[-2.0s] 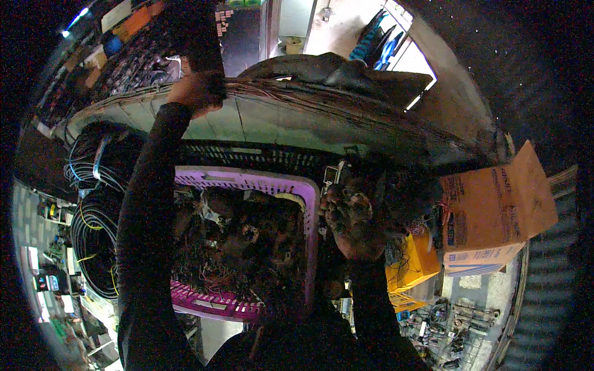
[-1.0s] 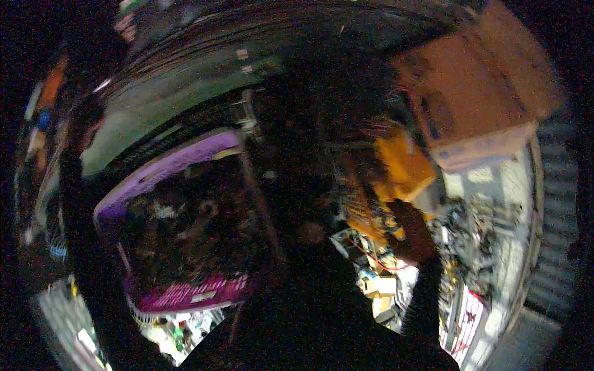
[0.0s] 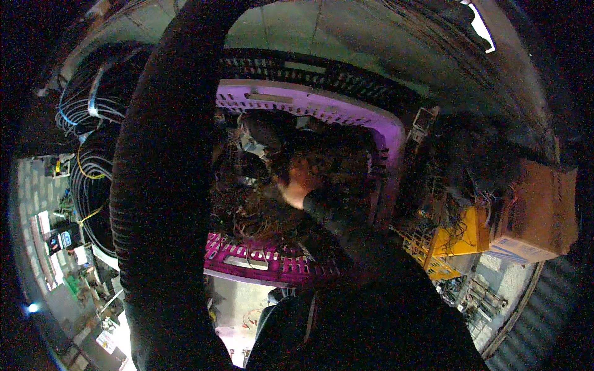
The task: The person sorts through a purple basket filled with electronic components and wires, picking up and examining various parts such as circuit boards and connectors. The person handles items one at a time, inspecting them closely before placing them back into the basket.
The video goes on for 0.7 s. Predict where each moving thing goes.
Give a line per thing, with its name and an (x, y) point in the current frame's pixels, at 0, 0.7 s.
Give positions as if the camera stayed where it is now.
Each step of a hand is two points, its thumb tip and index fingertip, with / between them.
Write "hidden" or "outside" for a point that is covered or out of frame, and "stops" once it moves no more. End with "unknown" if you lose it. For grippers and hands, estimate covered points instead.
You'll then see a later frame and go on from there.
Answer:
left hand: outside (268, 19)/(256, 17)
right hand: (274, 180)/(293, 155) (323, 210)/(318, 172)

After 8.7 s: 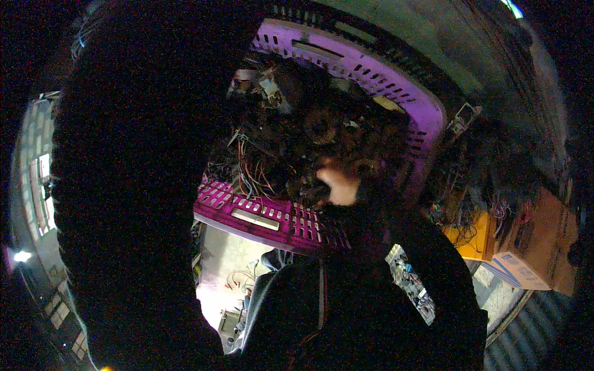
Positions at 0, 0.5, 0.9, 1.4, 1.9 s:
right hand: (313, 197)/(309, 173) (343, 160)/(347, 148) (348, 152)/(352, 144) (316, 141)/(337, 117) (296, 135)/(314, 100)

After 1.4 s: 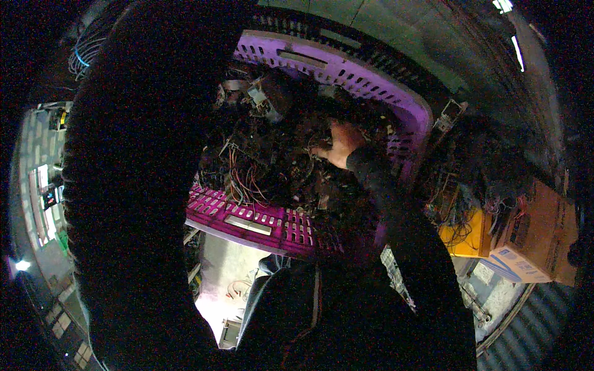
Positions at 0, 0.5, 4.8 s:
left hand: outside outside (304, 200)/(312, 179)
right hand: (307, 148)/(327, 123) (286, 143)/(303, 108) outside

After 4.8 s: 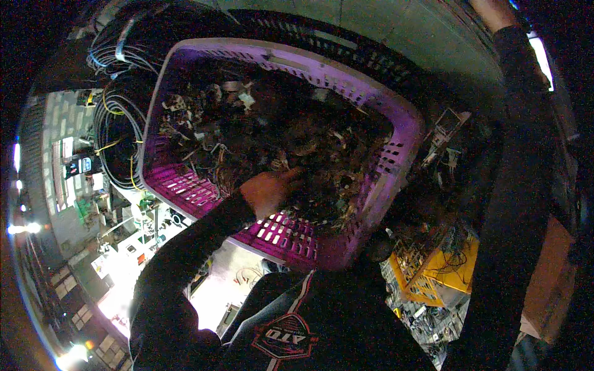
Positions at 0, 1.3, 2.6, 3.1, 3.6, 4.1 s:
cream ring-shaped brush holder: hidden (268, 224) (252, 199) (166, 108) stops
left hand: (294, 202)/(305, 182) (283, 231)/(262, 219) (265, 199)/(256, 177) (334, 179)/(345, 165) (321, 195)/(337, 181) (349, 184)/(365, 173)

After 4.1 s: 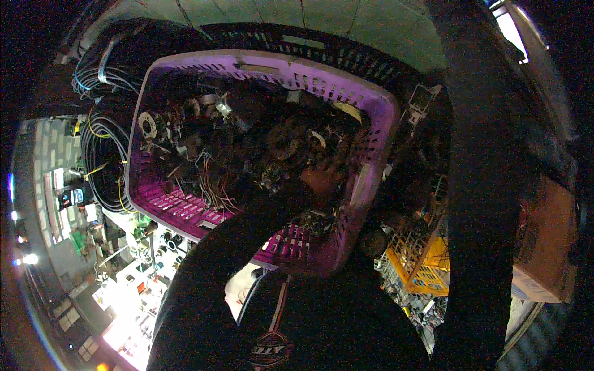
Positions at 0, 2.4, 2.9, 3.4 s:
component with tangled wires and connector: (212, 184) (261, 192) (168, 151) (172, 159)
left hand: (336, 185)/(351, 173) (250, 198)/(260, 162) (128, 151)/(143, 139) (128, 163)/(144, 146)

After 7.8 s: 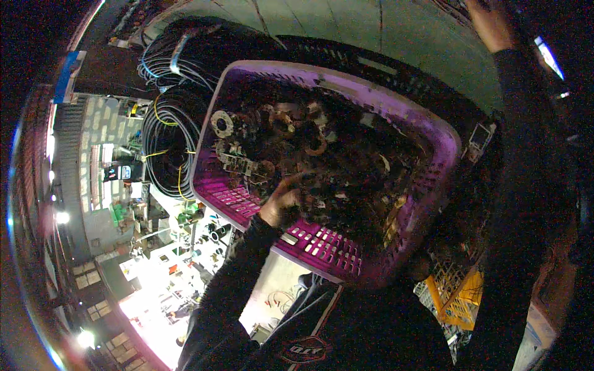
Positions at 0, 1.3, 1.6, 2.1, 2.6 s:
silver round brush holder plate: (314, 193) (320, 217) (310, 203) (306, 207) (302, 207)
left hand: (302, 190)/(313, 170) (285, 183)/(316, 170) (280, 184)/(307, 172) (272, 183)/(305, 165) (279, 187)/(302, 168)

